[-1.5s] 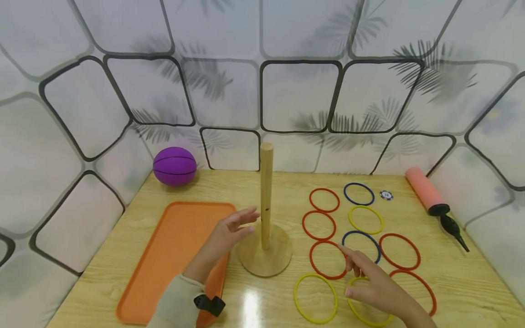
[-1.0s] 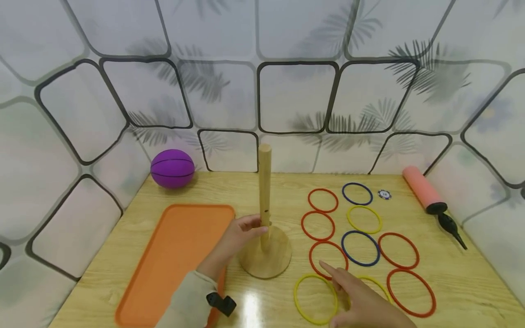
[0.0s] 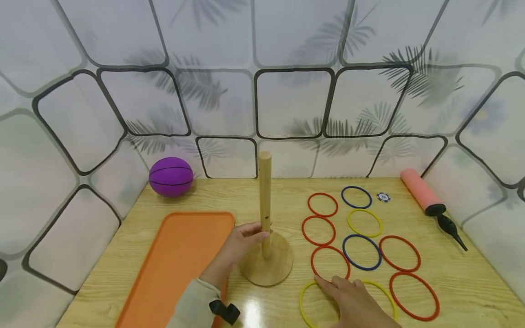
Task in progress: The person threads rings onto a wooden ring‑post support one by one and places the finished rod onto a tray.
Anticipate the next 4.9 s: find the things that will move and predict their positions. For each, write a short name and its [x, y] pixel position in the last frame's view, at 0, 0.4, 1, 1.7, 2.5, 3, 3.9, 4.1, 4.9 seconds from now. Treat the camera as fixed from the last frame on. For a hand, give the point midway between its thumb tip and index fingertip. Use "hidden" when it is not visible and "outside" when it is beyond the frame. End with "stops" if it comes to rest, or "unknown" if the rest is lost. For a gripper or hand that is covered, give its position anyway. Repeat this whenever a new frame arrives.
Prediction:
yellow plastic ring: [321, 305] [321, 305] [323, 306] [332, 279] [339, 229] [338, 208] [306, 162] [290, 160] [277, 187]
left hand: [270, 229] [270, 229] [270, 229] [270, 229] [259, 243] [249, 256] stops
right hand: [313, 302] [313, 304] [316, 303] [325, 276] [335, 226] [336, 207] [304, 162] [291, 159] [278, 185]

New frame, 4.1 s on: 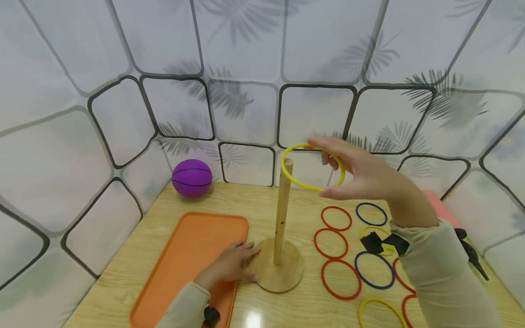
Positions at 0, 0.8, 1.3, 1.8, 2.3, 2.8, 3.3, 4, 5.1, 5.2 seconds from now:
yellow plastic ring: [313, 167] [298, 192] [295, 213] [290, 235] [284, 253] [280, 262] [281, 267] stops
right hand: [313, 166] [298, 190] [295, 211] [288, 233] [283, 250] [278, 259] [277, 264] [280, 263] [321, 247] [329, 246]

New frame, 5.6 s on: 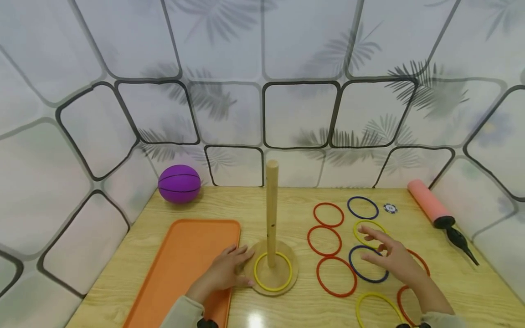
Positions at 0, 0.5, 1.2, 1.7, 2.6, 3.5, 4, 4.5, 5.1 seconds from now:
red plastic ring: [408, 267] [408, 267] [408, 267] [409, 267] [412, 265] [401, 248] [382, 232] [367, 213] [342, 182]
right hand: [359, 239] [394, 245] [409, 257] [404, 260] [409, 258] [395, 239] [377, 225] [362, 207] [338, 175]

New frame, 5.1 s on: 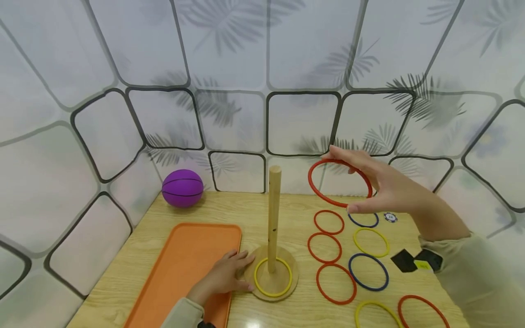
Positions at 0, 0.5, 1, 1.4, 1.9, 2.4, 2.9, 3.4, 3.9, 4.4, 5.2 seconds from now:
red plastic ring: [340, 183] [312, 169] [289, 177] [279, 201] [274, 225] [273, 251] [272, 265] [273, 269] [274, 273] stops
right hand: [337, 179] [308, 164] [284, 173] [273, 197] [267, 223] [265, 248] [266, 259] [266, 265] [267, 267] [270, 262] [302, 250]

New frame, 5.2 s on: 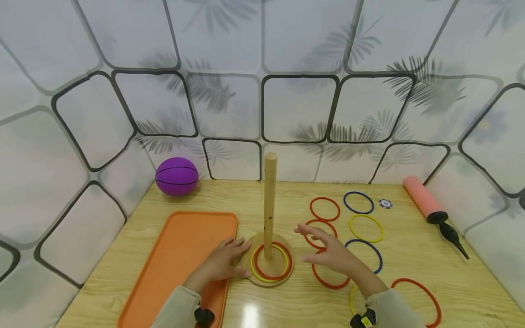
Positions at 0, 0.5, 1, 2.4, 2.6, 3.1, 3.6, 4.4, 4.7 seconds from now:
red plastic ring: [416, 303] [416, 303] [416, 303] [416, 303] [416, 303] [418, 304] [421, 299] [408, 261] [396, 242]
right hand: [298, 239] [337, 241] [383, 258] [410, 292] [410, 292] [414, 291] [419, 288] [407, 254] [397, 236]

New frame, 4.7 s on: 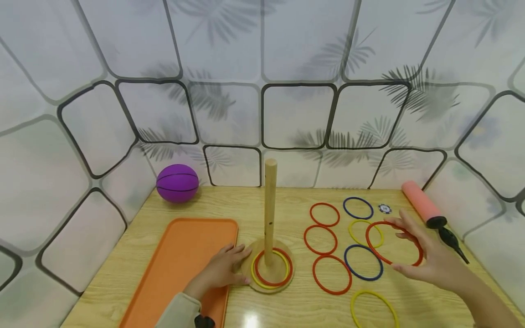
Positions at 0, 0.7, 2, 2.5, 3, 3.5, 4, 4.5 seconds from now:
red plastic ring: [395, 245] [362, 208] [300, 158] [277, 168] [271, 200] [271, 231] [270, 254] [270, 264]
right hand: [396, 240] [364, 202] [300, 147] [276, 155] [268, 193] [267, 223] [268, 245] [267, 252]

